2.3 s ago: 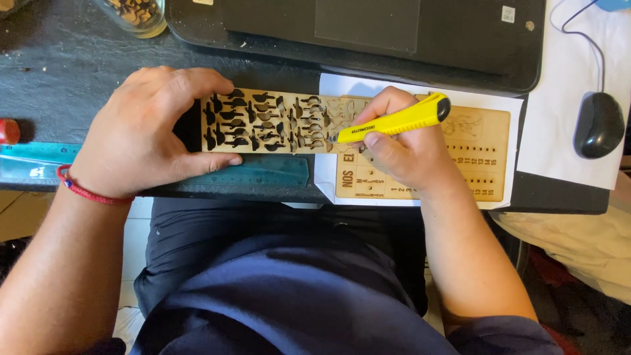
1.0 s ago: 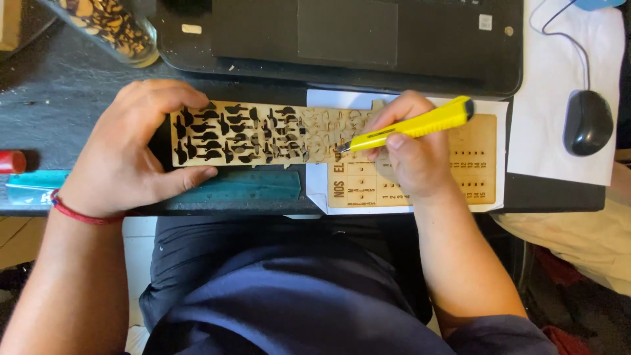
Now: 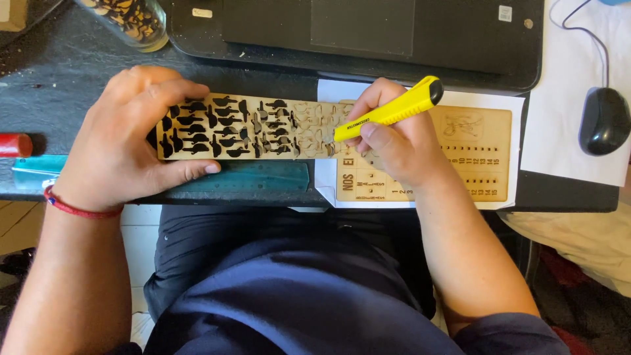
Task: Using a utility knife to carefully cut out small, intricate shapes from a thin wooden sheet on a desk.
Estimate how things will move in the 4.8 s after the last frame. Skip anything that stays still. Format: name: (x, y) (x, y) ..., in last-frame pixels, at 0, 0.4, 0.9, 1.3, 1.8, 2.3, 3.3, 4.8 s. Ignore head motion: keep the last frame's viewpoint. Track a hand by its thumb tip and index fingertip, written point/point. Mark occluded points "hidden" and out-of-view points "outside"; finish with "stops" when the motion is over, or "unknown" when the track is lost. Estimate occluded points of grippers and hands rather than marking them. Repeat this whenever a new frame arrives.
yellow utility knife: (388, 113) (382, 116) (386, 114) (386, 113) (385, 119) (390, 114) (385, 114) (387, 127)
right hand: (359, 119)/(353, 120) (350, 125)/(349, 123) (355, 124)/(354, 120) (355, 121)/(353, 117) (356, 131)/(351, 127) (361, 121)/(357, 121) (352, 119)/(353, 122) (349, 130)/(357, 135)

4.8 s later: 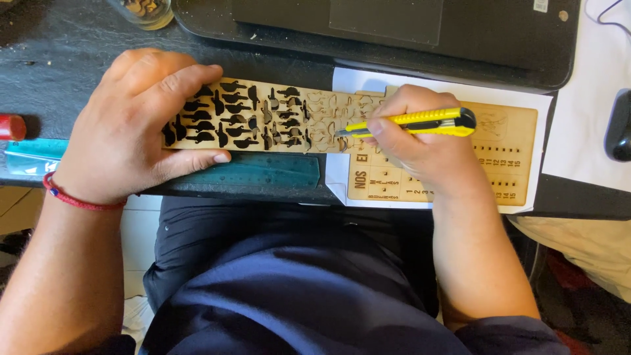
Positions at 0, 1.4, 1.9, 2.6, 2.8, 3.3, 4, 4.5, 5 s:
yellow utility knife: (408, 123) (405, 130) (398, 123) (403, 124) (405, 129) (404, 130) (401, 143) (426, 122) (425, 89)
right hand: (366, 124)/(375, 130) (355, 132)/(361, 122) (347, 128)/(355, 124) (356, 117)/(356, 119) (360, 120)/(357, 120) (358, 120)/(360, 119) (358, 128)/(358, 127) (386, 106)/(387, 105) (382, 88)/(376, 88)

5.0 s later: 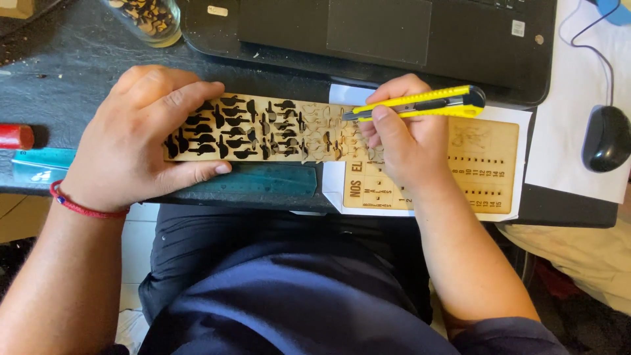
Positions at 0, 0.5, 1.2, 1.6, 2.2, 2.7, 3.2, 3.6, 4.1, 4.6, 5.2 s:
yellow utility knife: (416, 106) (400, 123) (383, 129) (377, 126) (376, 123) (386, 113) (376, 116) (376, 116) (378, 118) (387, 112) (391, 116)
right hand: (376, 103)/(370, 103) (356, 125)/(363, 103) (342, 137)/(340, 121) (335, 136)/(331, 123) (336, 135)/(331, 128) (342, 127)/(339, 116) (333, 130)/(330, 123) (336, 131)/(332, 120) (338, 131)/(335, 123) (346, 124)/(341, 119) (350, 127)/(346, 121)

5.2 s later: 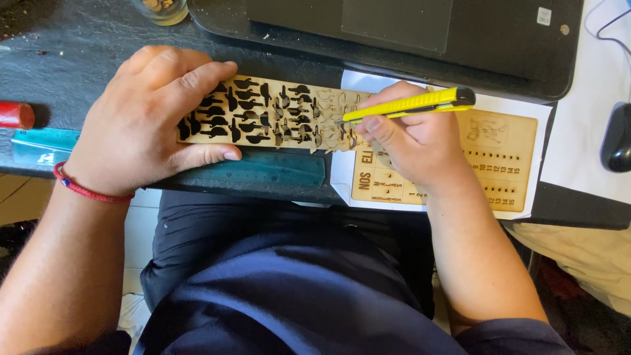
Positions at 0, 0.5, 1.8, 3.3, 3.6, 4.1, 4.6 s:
yellow utility knife: (407, 106) (407, 108) (406, 108) (411, 107) (402, 113) (398, 114) (398, 110)

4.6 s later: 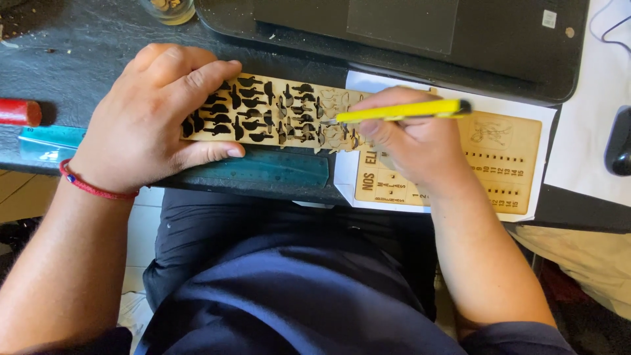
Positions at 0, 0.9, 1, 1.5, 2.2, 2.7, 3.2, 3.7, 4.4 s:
yellow utility knife: (402, 111) (418, 96) (416, 96) (432, 95) (403, 110) (412, 105) (412, 103) (404, 109) (402, 112)
right hand: (358, 120)/(353, 108) (378, 94)/(366, 93) (374, 96)/(363, 97) (402, 90)/(393, 78) (366, 111)/(360, 103) (375, 105)/(369, 98) (375, 103)/(371, 97) (368, 114)/(359, 99) (362, 121)/(357, 103)

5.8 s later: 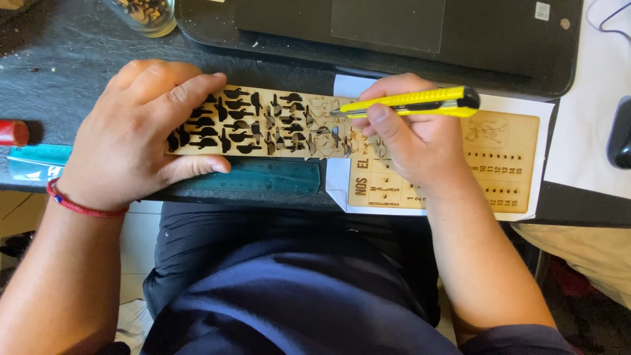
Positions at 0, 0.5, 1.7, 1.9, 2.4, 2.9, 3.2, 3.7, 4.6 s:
yellow utility knife: (407, 105) (407, 116) (407, 123) (409, 125) (408, 126) (408, 130) (410, 126) (411, 124) (403, 124)
right hand: (370, 108)/(364, 99) (363, 107)/(376, 99) (363, 135)/(359, 117) (364, 133)/(361, 117) (363, 127)/(360, 114) (364, 124)/(362, 112) (366, 126)/(364, 112) (365, 128)/(365, 113) (360, 126)/(355, 116)

